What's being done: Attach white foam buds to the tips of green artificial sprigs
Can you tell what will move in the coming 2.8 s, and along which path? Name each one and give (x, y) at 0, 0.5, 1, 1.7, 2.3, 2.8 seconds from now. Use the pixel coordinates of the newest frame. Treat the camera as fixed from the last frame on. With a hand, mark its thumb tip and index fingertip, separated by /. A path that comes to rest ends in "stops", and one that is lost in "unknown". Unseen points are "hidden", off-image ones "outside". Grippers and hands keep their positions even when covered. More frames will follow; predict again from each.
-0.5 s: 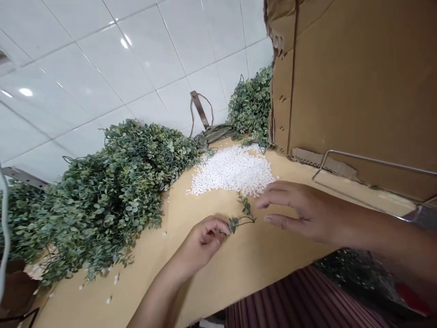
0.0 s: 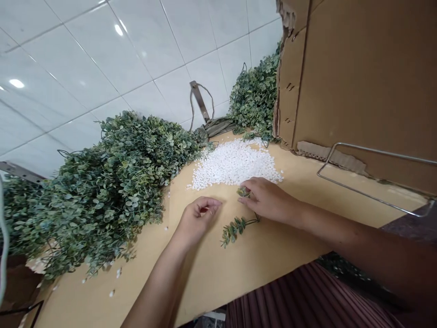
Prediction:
green artificial sprig: (240, 223) (241, 235) (255, 236) (251, 239) (253, 242) (255, 241)
left hand: (218, 206)/(222, 205) (217, 183)/(222, 182) (231, 198)/(228, 195) (231, 197)/(230, 197) (234, 200)/(234, 199) (235, 200)/(233, 198)
right hand: (241, 197)/(241, 194) (237, 203)/(236, 207) (238, 199)/(245, 211) (234, 203)/(237, 215) (236, 203)/(239, 214) (238, 202)/(242, 212)

